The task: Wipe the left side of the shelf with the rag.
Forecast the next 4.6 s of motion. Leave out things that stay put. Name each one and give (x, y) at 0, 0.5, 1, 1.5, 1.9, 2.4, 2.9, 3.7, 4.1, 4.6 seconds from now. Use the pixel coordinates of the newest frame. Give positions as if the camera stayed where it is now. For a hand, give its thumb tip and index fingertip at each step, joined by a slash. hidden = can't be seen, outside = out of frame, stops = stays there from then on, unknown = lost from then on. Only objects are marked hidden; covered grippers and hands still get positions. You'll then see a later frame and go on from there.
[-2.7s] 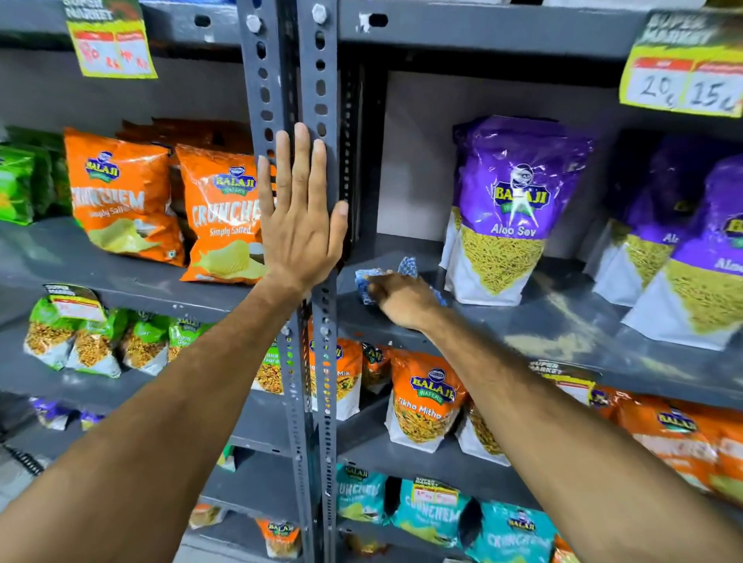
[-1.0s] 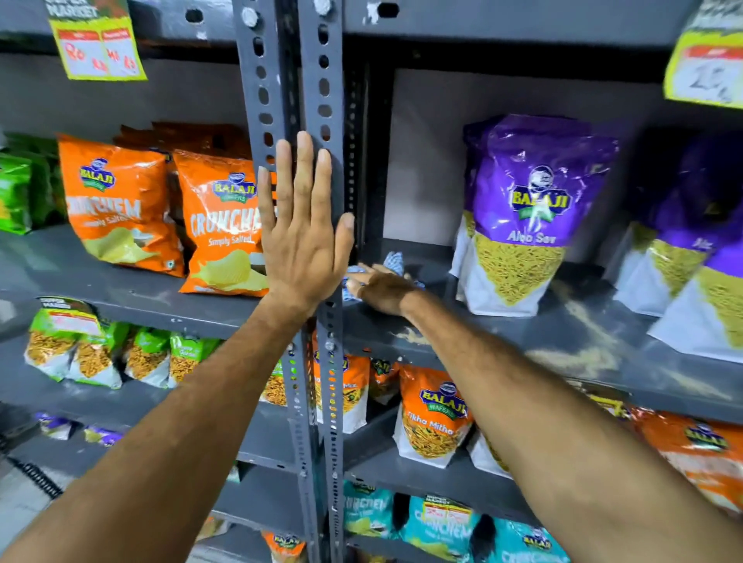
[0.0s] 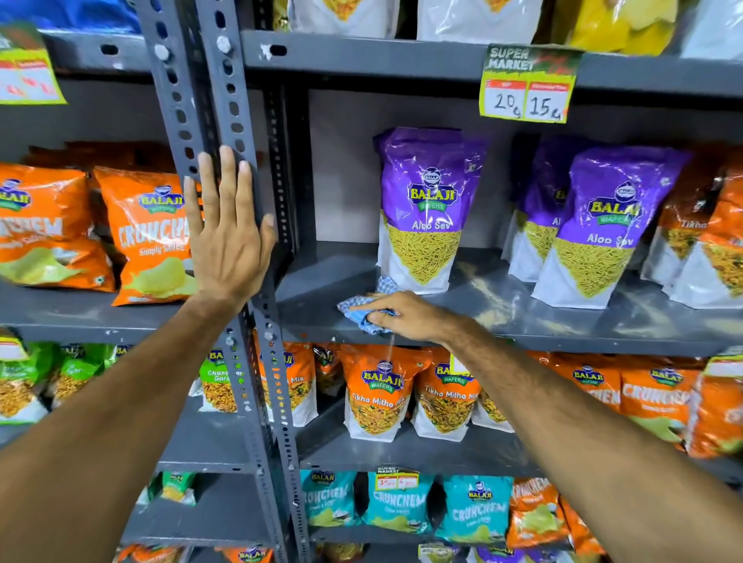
blue checkered rag: (371, 308) (338, 309) (376, 309) (437, 305) (422, 296) (435, 310) (453, 294) (493, 300) (494, 308) (490, 262)
left hand: (263, 210)/(236, 160) (263, 219)/(239, 172) (351, 315)/(334, 281) (357, 319)/(340, 298) (356, 320)/(337, 301) (357, 320)/(340, 299) (358, 320)/(339, 299) (357, 319)/(340, 299) (371, 320)/(350, 295) (458, 320)/(429, 296)
right hand: (371, 318)/(359, 309) (333, 319)/(325, 310) (370, 321)/(355, 307) (433, 314)/(423, 303) (416, 305)/(405, 296) (432, 320)/(420, 308) (445, 302)/(433, 293) (486, 305)/(476, 292) (491, 312)/(480, 303) (480, 257)/(477, 268)

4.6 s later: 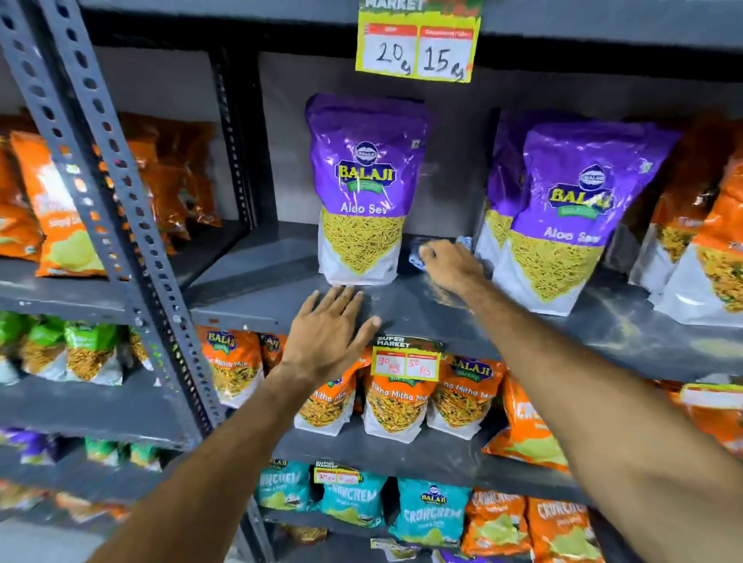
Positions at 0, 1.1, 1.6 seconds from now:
blue checkered rag: (439, 254) (424, 255) (433, 290)
right hand: (427, 248)/(426, 260) (419, 264)/(421, 261) (431, 294)/(423, 308)

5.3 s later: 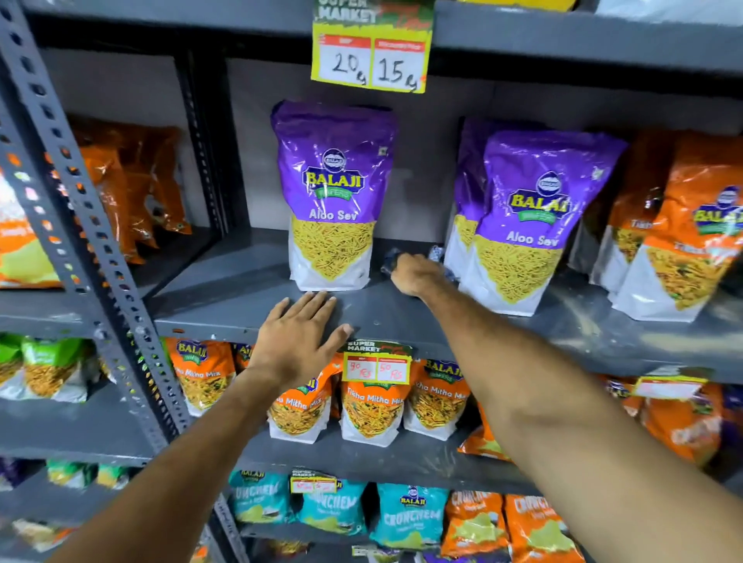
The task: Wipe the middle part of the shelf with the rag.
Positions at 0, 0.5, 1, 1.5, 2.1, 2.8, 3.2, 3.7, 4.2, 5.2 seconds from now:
blue checkered rag: (410, 262) (417, 286) (443, 315) (437, 305) (438, 321) (538, 326) (470, 316) (485, 329) (550, 331) (570, 339)
left hand: (346, 325)/(331, 294) (346, 326)/(332, 294) (346, 330)/(332, 296) (346, 328)/(332, 294) (347, 330)/(332, 295) (348, 329)/(332, 293) (347, 329)/(330, 295) (349, 329)/(331, 294) (348, 330)/(331, 295) (550, 353)/(502, 320)
right hand: (397, 270)/(406, 262) (409, 295)/(410, 294) (441, 321)/(435, 315) (450, 319)/(429, 293) (438, 329)/(428, 311) (543, 334)/(530, 319) (482, 332)/(462, 306) (492, 343)/(478, 322) (547, 332)/(538, 321) (573, 347)/(556, 328)

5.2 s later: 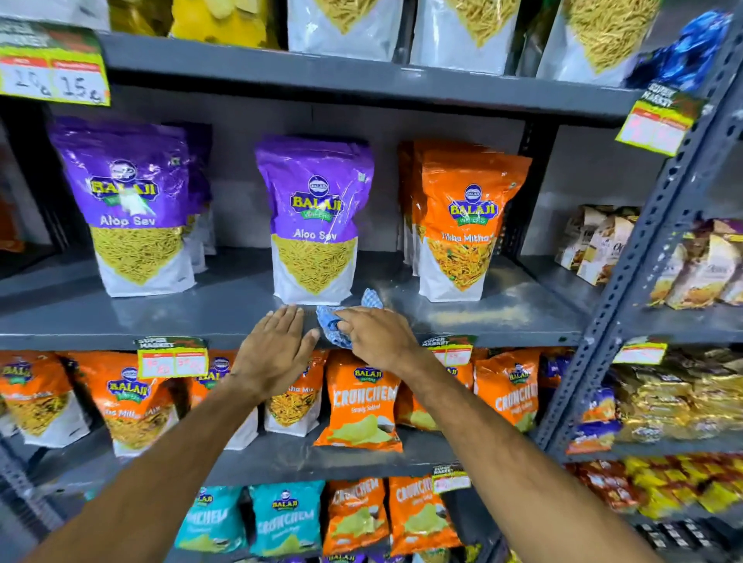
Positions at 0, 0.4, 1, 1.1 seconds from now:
blue checkered rag: (346, 319) (376, 292) (369, 240) (366, 243)
right hand: (344, 325)/(338, 311) (379, 295)/(371, 291) (369, 250)/(372, 245) (369, 251)/(374, 243)

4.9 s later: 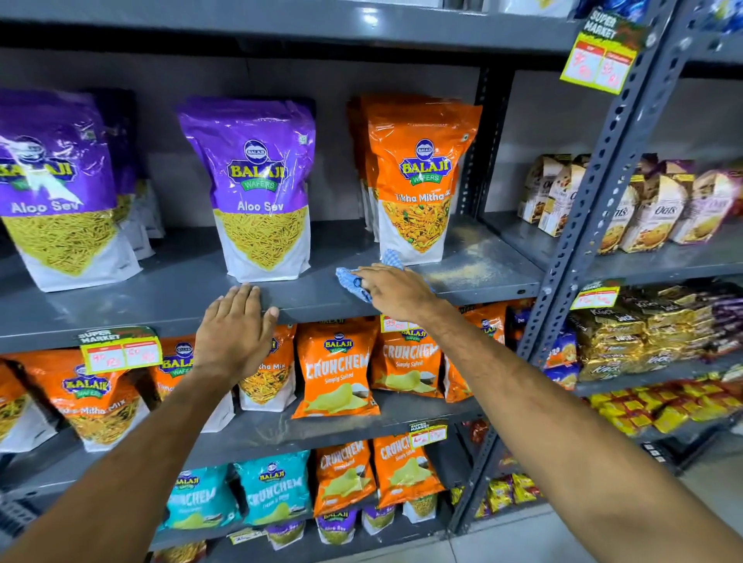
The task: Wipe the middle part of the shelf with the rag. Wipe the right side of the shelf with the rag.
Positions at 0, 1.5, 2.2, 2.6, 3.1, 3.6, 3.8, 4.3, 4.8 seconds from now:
blue checkered rag: (367, 277) (418, 270) (362, 275) (369, 265) (331, 231) (337, 252) (343, 266) (385, 276) (463, 267)
left hand: (273, 309)/(252, 291) (273, 308)/(253, 290) (272, 307)/(252, 289) (272, 306)/(253, 289) (271, 306)/(254, 285) (271, 307)/(253, 287) (270, 308)/(251, 292) (270, 308)/(252, 289) (363, 294)/(337, 270)
right hand: (376, 288)/(360, 277) (432, 279)/(405, 262) (381, 283)/(351, 270) (380, 265)/(367, 261) (338, 243)/(338, 236) (335, 262)/(335, 264) (335, 274)/(334, 272) (381, 279)/(376, 272) (466, 269)/(456, 266)

